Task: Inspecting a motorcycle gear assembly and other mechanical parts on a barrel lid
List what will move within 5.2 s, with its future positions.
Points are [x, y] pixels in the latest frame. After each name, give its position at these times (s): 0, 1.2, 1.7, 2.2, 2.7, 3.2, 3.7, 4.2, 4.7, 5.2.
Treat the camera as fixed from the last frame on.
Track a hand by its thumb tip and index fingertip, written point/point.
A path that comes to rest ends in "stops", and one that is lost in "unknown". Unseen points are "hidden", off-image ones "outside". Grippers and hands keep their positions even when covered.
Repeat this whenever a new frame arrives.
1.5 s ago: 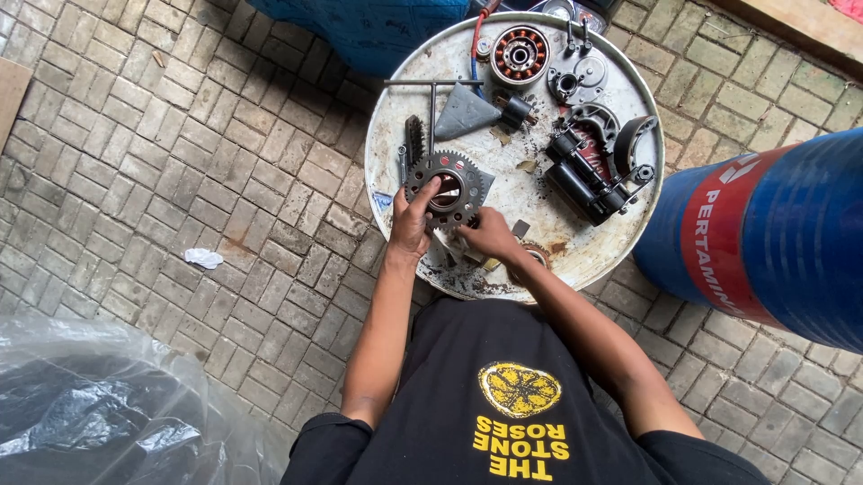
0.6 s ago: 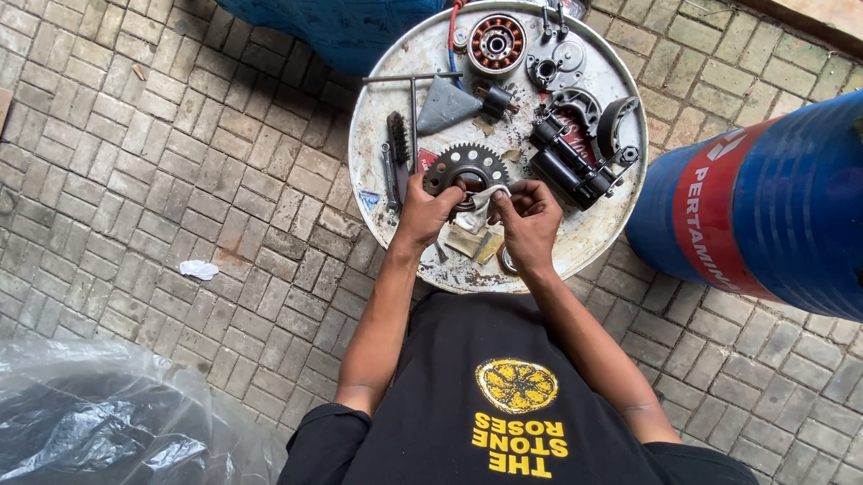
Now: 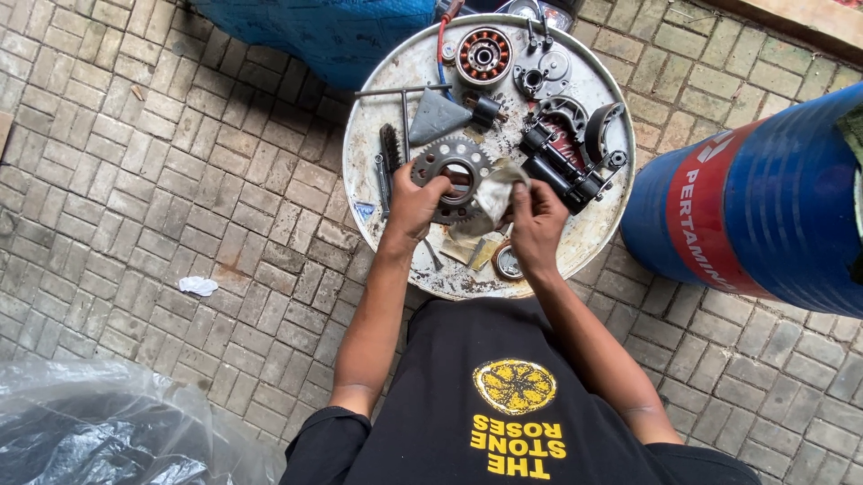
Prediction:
large perforated steel gear: [453, 179] [468, 188] [478, 190] [466, 189] [459, 200] [445, 179] [451, 190] [471, 207] [488, 216] [474, 211]
dirty white cloth rag: [496, 193] [500, 192] [515, 196] [498, 154] [491, 155] [482, 158] [488, 175] [500, 177] [538, 190] [511, 215]
left hand: [450, 192]/[446, 174] [470, 184]/[457, 155] [445, 176]/[467, 130] [429, 166]/[467, 128] [432, 179]/[470, 160] [410, 175]/[433, 112] [411, 199]/[433, 119] [468, 209]/[482, 134] [482, 202]/[518, 159] [458, 184]/[497, 140]
right hand: [522, 182]/[514, 184] [502, 186]/[512, 165] [515, 171]/[512, 181] [483, 190]/[482, 163] [485, 193]/[472, 170] [478, 216]/[471, 197] [474, 216]/[476, 169] [466, 226]/[486, 180] [465, 230]/[469, 223] [477, 247]/[500, 187]

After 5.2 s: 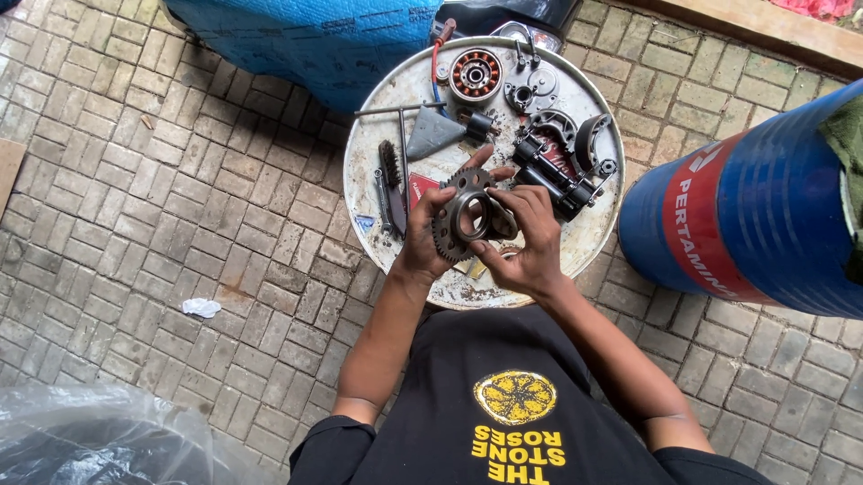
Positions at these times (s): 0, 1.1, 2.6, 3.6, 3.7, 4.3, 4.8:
large perforated steel gear: [468, 216] [466, 212] [489, 237] [454, 219] [453, 217] [435, 201] [436, 202]
dirty white cloth rag: [502, 216] hidden hidden [462, 214] [460, 211] [511, 206] [494, 219]
left hand: [452, 189]/[487, 148] [463, 187]/[476, 149] [507, 276]/[525, 232] [446, 182]/[476, 159] [438, 177]/[470, 157] [382, 172]/[437, 140] [390, 184]/[423, 145]
right hand: [470, 246]/[491, 190] [464, 208]/[473, 175] [484, 201]/[483, 187] [459, 239]/[473, 200] [458, 233]/[472, 198] [555, 194]/[512, 188] [494, 220]/[493, 203]

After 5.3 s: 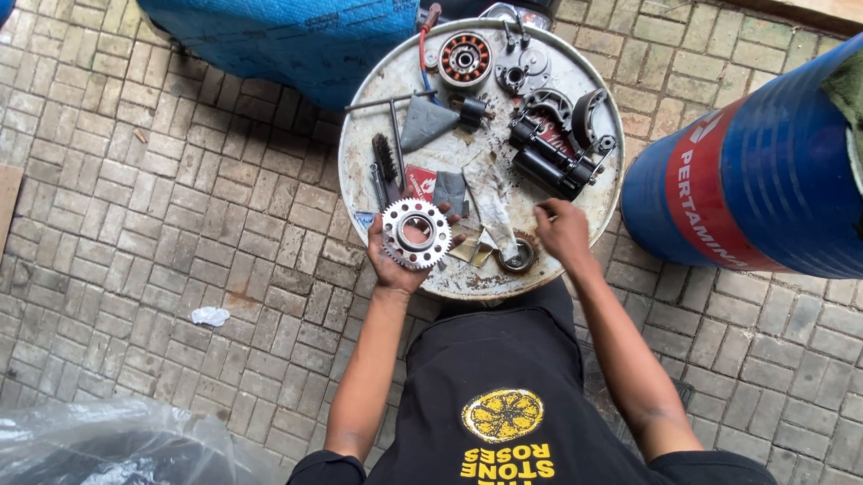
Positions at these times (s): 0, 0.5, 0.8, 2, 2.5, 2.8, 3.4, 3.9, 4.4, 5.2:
large perforated steel gear: [415, 233] [418, 225] [431, 214] [485, 168] [490, 169] [499, 167] [481, 162] [482, 160] [484, 156] [484, 152]
dirty white cloth rag: [491, 209] [486, 189] [481, 138] [481, 138] [481, 138] [481, 138] hidden hidden hidden hidden
small dark sandpaper piece: hidden [475, 221] [502, 221] [542, 170] [536, 194] [530, 200] [526, 178] [522, 176] [523, 182] [528, 173]
left hand: [374, 217]/[409, 186] [376, 211]/[405, 179] [388, 206]/[414, 169] [440, 166]/[466, 116] [450, 178]/[464, 124] [466, 182]/[460, 124] [452, 174]/[443, 122] [462, 184]/[443, 126] [461, 178]/[444, 118] [457, 175]/[444, 115]
right hand: [531, 210]/[532, 210] [488, 201]/[494, 203] [499, 214]/[498, 209] [537, 177]/[537, 158] [526, 202]/[529, 190] [526, 196]/[529, 199] [533, 182]/[525, 176] [536, 176]/[523, 173] [541, 186]/[522, 184] [545, 176]/[527, 173]

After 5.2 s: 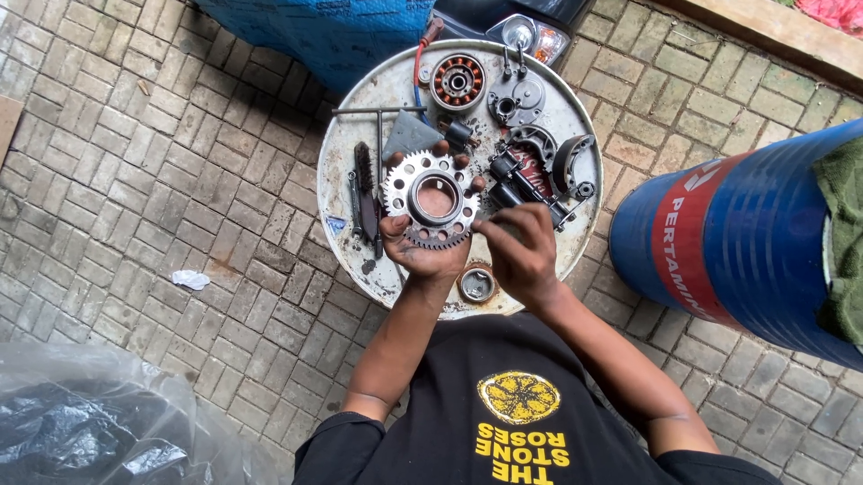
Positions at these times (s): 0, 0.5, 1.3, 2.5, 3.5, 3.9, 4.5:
small dark sandpaper piece: [476, 224] [498, 195] [480, 247] [484, 244] [490, 230] [490, 231] [505, 242]
left hand: [400, 218]/[396, 156] [392, 226]/[386, 158] [406, 243]/[396, 168] [411, 238]/[412, 161] [417, 235]/[403, 170] [415, 238]/[402, 169] [404, 240]/[394, 167]
right hand: [492, 229]/[475, 223] [520, 198]/[506, 194] [479, 249]/[490, 248] [482, 241]/[498, 252] [492, 225]/[482, 245] [491, 231]/[481, 249] [495, 239]/[495, 237]

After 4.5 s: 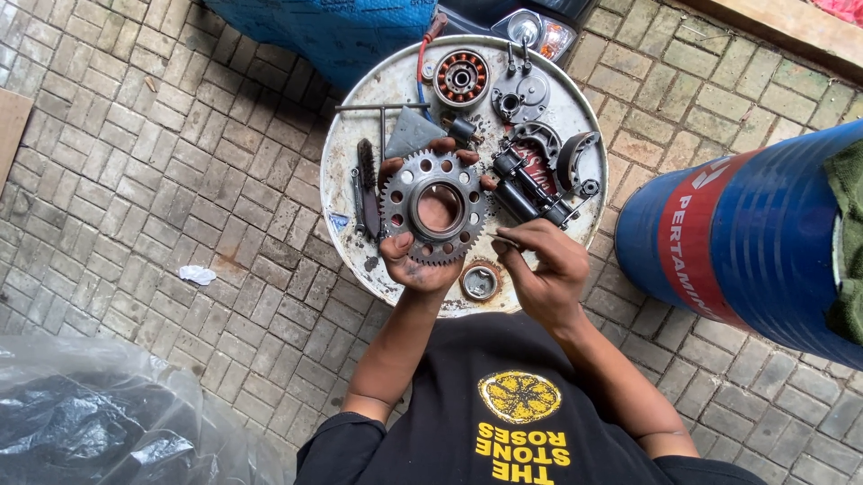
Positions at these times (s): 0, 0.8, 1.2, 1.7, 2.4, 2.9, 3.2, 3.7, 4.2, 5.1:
large perforated steel gear: [434, 207] [434, 216] [444, 219] [450, 220] [452, 211] [450, 212] [450, 211] [453, 209] [444, 211] [455, 194]
small dark sandpaper piece: [507, 241] [507, 264] [494, 251] [490, 247] [487, 243] [488, 247] [490, 243] [501, 225] [519, 209] [488, 229]
left hand: [404, 239]/[395, 166] [404, 250]/[392, 172] [419, 253]/[405, 177] [424, 255]/[413, 178] [424, 241]/[417, 172] [420, 242]/[411, 171] [419, 239]/[409, 168] [420, 231]/[412, 164] [413, 244]/[402, 171] [428, 214]/[412, 168]
right hand: [497, 238]/[496, 236] [495, 270]/[501, 266] [488, 256]/[489, 274] [485, 251]/[490, 262] [483, 241]/[490, 237] [482, 247]/[491, 240] [484, 245]/[493, 239] [492, 231]/[494, 235] [515, 209]/[512, 219] [484, 227]/[495, 222]

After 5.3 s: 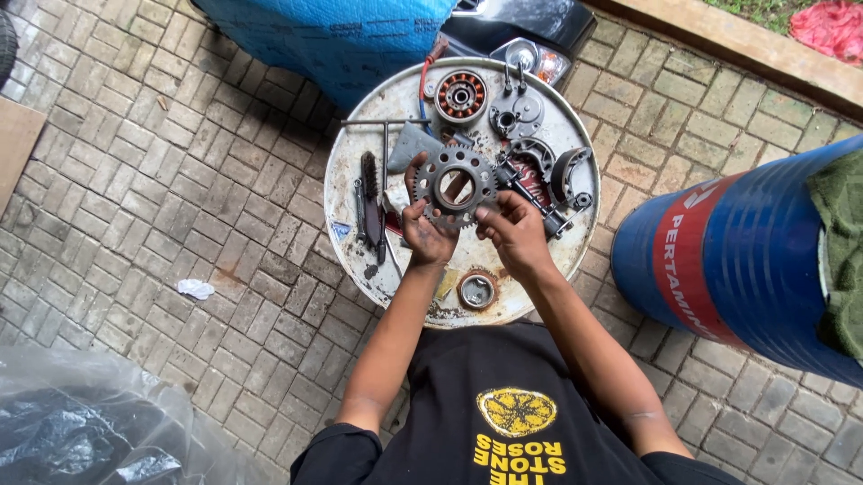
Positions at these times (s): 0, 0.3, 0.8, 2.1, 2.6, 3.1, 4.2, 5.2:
large perforated steel gear: [456, 186] [451, 200] [442, 212] stops
small dark sandpaper piece: [485, 209] [476, 218] [466, 229] [465, 222] [468, 217] [470, 217] [470, 220] [469, 224]
left hand: [411, 181]/[417, 172] [433, 198]/[421, 177] [437, 210]/[419, 195] stops
right hand: [479, 208]/[490, 203] [470, 218]/[478, 215] [463, 227]/[471, 224] [461, 224]/[463, 224] [468, 220]/[464, 223] [469, 220]/[467, 222] [468, 222]/[465, 229] [466, 225]/[465, 221]

